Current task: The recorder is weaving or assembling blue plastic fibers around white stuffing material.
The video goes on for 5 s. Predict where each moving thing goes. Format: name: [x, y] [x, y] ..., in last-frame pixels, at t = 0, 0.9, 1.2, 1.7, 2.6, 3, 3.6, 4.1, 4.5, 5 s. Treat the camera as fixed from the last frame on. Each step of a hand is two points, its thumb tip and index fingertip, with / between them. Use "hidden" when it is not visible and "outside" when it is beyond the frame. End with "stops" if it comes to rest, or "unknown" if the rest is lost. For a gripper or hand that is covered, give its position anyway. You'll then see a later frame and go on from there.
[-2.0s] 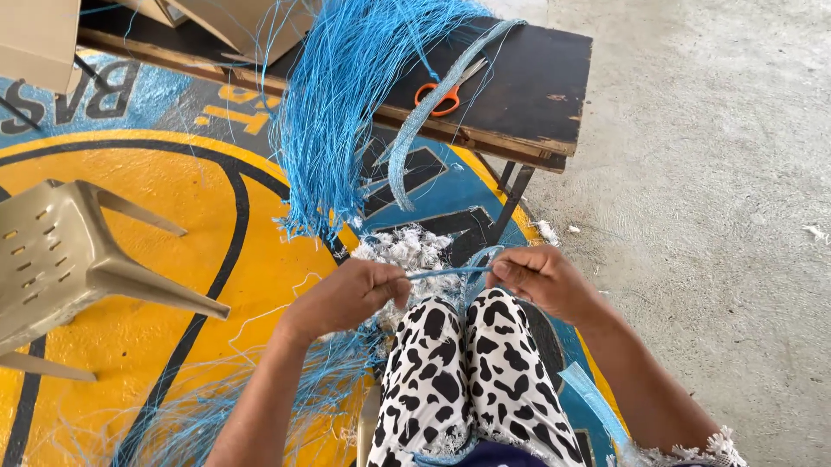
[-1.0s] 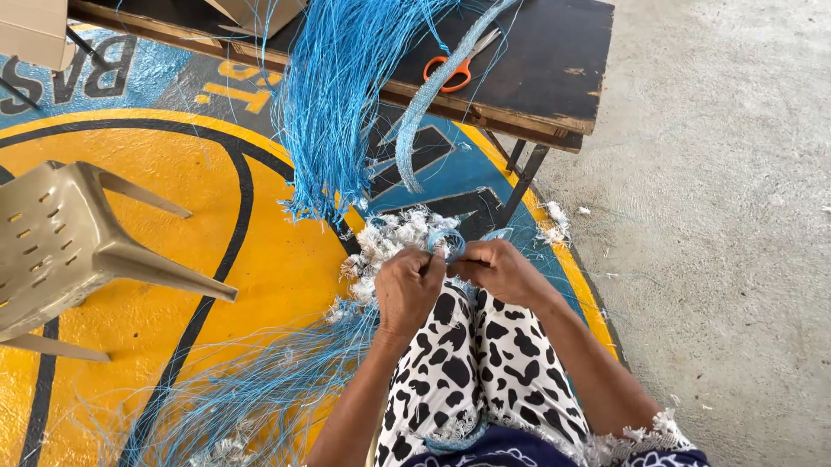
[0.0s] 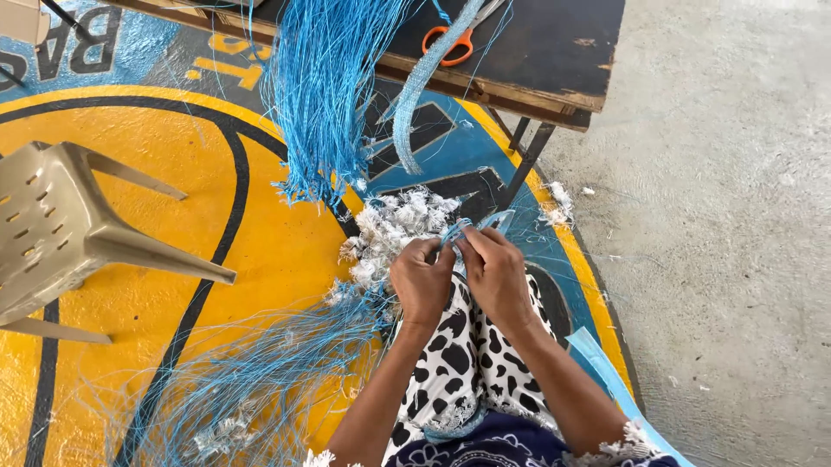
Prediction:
thin bundle of blue plastic strands: [454, 233] [459, 260] [459, 265] [493, 200] [238, 328] hidden hidden hidden hidden hidden
blue woven strip with white frayed edge: [454, 431] [454, 431] [454, 431] [454, 431] [454, 431] [454, 431] [420, 379] [415, 213] [445, 236] [452, 249]
left hand: [448, 242]/[442, 243] [430, 292]/[435, 304] [426, 308]/[426, 311] [341, 258]/[344, 263] [161, 412]/[150, 390] [393, 389]/[392, 361] [425, 387]/[430, 377] [253, 230]/[263, 221] [292, 243]/[303, 235] [335, 237]/[341, 231]
right hand: [459, 243]/[459, 227] [470, 247]/[464, 247] [482, 222]/[478, 230] [668, 139]/[668, 151] [369, 260]/[378, 240] [418, 265]/[412, 260] [464, 396]/[452, 383] [605, 185]/[608, 189] [606, 200]/[590, 191] [477, 311]/[467, 305]

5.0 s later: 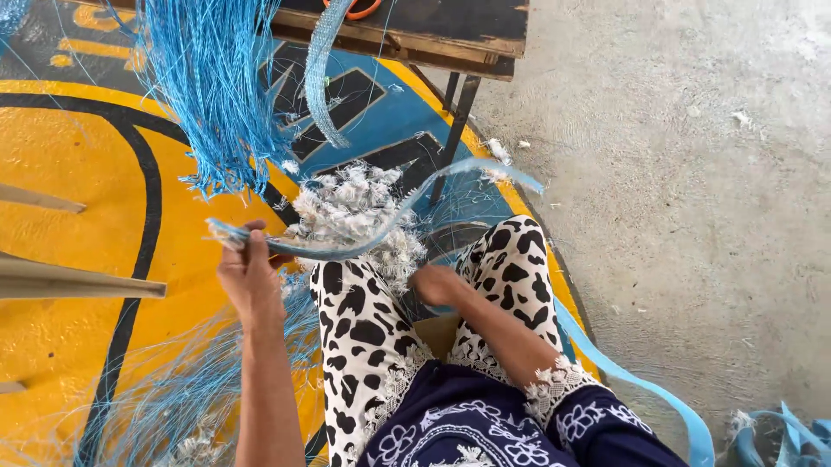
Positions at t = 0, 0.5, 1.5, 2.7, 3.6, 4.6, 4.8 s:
blue woven strip with white frayed edge: [386, 230] [378, 234] [356, 237] [368, 278] [389, 307] [380, 287] [388, 270]
left hand: [252, 234]/[258, 225] [335, 224]/[339, 220] [223, 218]/[227, 200] [277, 201]/[303, 199] [304, 232]/[313, 232] [318, 227]/[317, 228] [340, 231]/[339, 235]
right hand: [421, 288]/[411, 282] [417, 262]/[410, 251] [536, 90]/[524, 95] [822, 74]/[799, 134] [430, 188]/[426, 197] [330, 233]/[337, 228] [351, 241]/[363, 237]

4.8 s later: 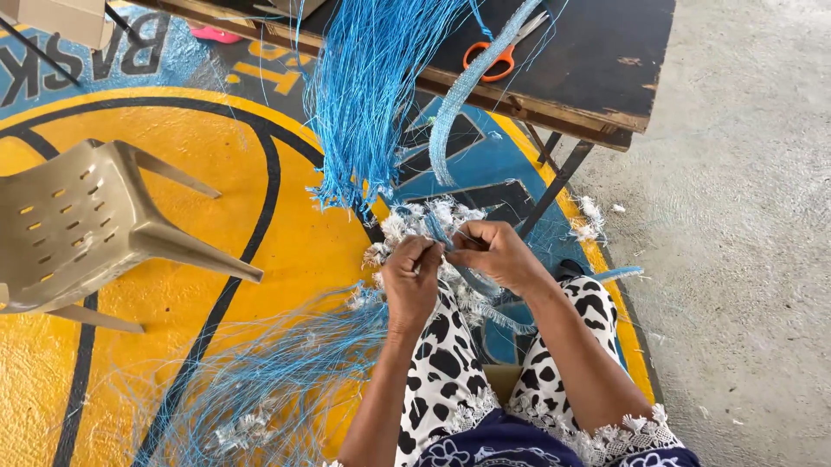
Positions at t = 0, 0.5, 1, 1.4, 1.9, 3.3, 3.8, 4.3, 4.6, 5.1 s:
blue woven strip with white frayed edge: [478, 288] [476, 280] [476, 293] [469, 297] [469, 304] [467, 309] [463, 304] [503, 310] [501, 349] [487, 297]
left hand: [440, 245]/[438, 248] [445, 248]/[444, 258] [447, 251]/[449, 248] [432, 251]/[436, 250] [423, 260]/[428, 244] [453, 271]/[454, 268] [440, 266]/[432, 273] [443, 260]/[457, 264] [494, 274]/[506, 283] [428, 264]/[435, 278]
right hand: [446, 256]/[458, 255] [457, 253]/[459, 253] [467, 255]/[463, 256] [473, 260]/[472, 263] [477, 261]/[478, 265] [467, 255]/[461, 256] [458, 265]/[457, 263] [507, 222]/[495, 233] [501, 212]/[494, 221] [534, 174]/[524, 186]

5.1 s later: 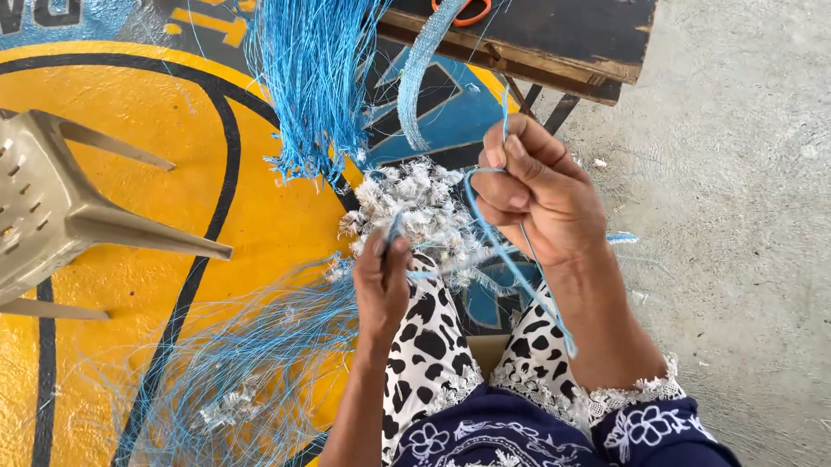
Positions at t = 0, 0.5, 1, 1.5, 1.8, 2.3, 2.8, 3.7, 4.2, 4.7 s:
blue woven strip with white frayed edge: [467, 272] [443, 280] [462, 273] [432, 257] [429, 260] [450, 261] [447, 252] [452, 250] [459, 284] [462, 296]
left hand: [404, 240]/[411, 254] [368, 240]/[380, 246] [443, 229]/[442, 215] [324, 223]/[328, 222] [302, 247]/[302, 244] [319, 242]/[327, 242] [330, 244]/[330, 245] [366, 230]/[371, 232] [414, 250]/[422, 240] [417, 254]/[420, 241]
right hand: [516, 141]/[505, 156] [470, 185]/[462, 190] [449, 226]/[444, 226] [473, 238]/[470, 244] [498, 235]/[496, 243] [478, 146]/[483, 158] [545, 220]/[542, 223] [579, 228]/[574, 198] [452, 244]/[440, 245] [439, 247]/[432, 249]

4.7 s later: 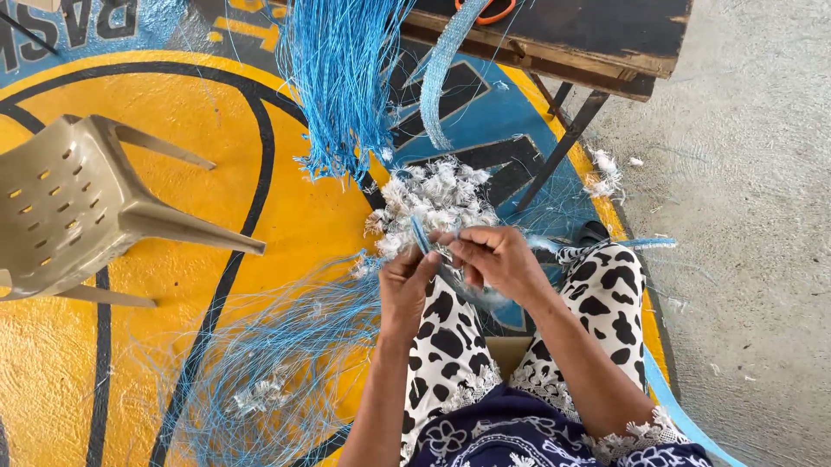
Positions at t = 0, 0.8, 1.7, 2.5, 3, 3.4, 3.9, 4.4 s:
blue woven strip with white frayed edge: [478, 296] [464, 294] [476, 287] [505, 323] [518, 273] [511, 253] [500, 274] [521, 270]
left hand: [433, 253]/[437, 240] [421, 254]/[427, 244] [467, 259]/[465, 254] [513, 275]/[505, 280] [493, 244]/[492, 238] [481, 238]/[481, 254] [481, 242]/[471, 256] [520, 249]/[514, 240]
right hand: [456, 246]/[449, 248] [460, 262]/[459, 273] [472, 239]/[462, 237] [487, 210]/[486, 241] [560, 144]/[554, 177] [621, 106]/[616, 141] [606, 138]/[595, 158] [596, 101]/[579, 153]

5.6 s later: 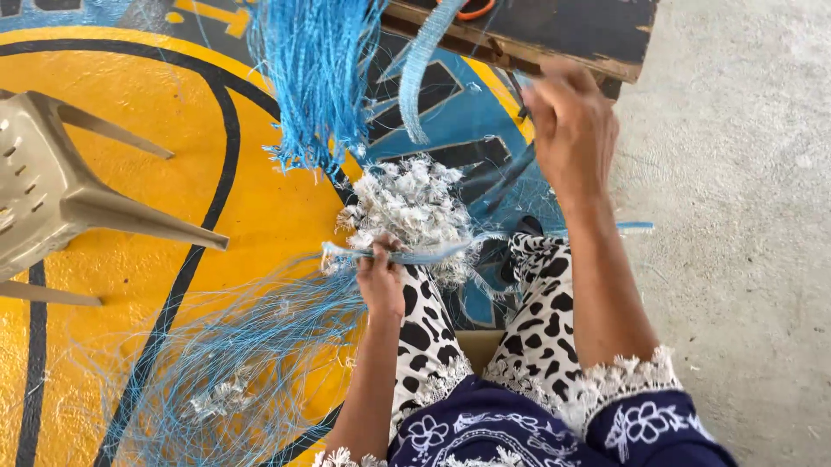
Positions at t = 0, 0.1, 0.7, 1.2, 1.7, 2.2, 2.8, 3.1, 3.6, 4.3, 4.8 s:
blue woven strip with white frayed edge: [461, 246] [462, 247] [470, 279] [451, 278] [452, 275] [445, 276] [451, 261] [445, 277] [450, 280] [444, 276] [458, 304]
left hand: [383, 247]/[389, 238] [398, 248]/[401, 237] [449, 263]/[453, 262] [425, 246]/[427, 247] [442, 265]/[435, 263] [444, 269]/[431, 272] [426, 253]/[430, 251] [437, 254]/[443, 252] [453, 276]/[455, 280] [439, 262]/[437, 248] [396, 330]/[406, 335]
right hand: [531, 85]/[533, 94] [514, 131]/[511, 132] [449, 252]/[447, 254] [454, 272]/[452, 269] [464, 262]/[462, 262] [457, 273]/[455, 270] [473, 251]/[469, 256] [457, 266]/[450, 268] [463, 244]/[450, 255] [447, 274]/[450, 273] [474, 256]/[470, 264]

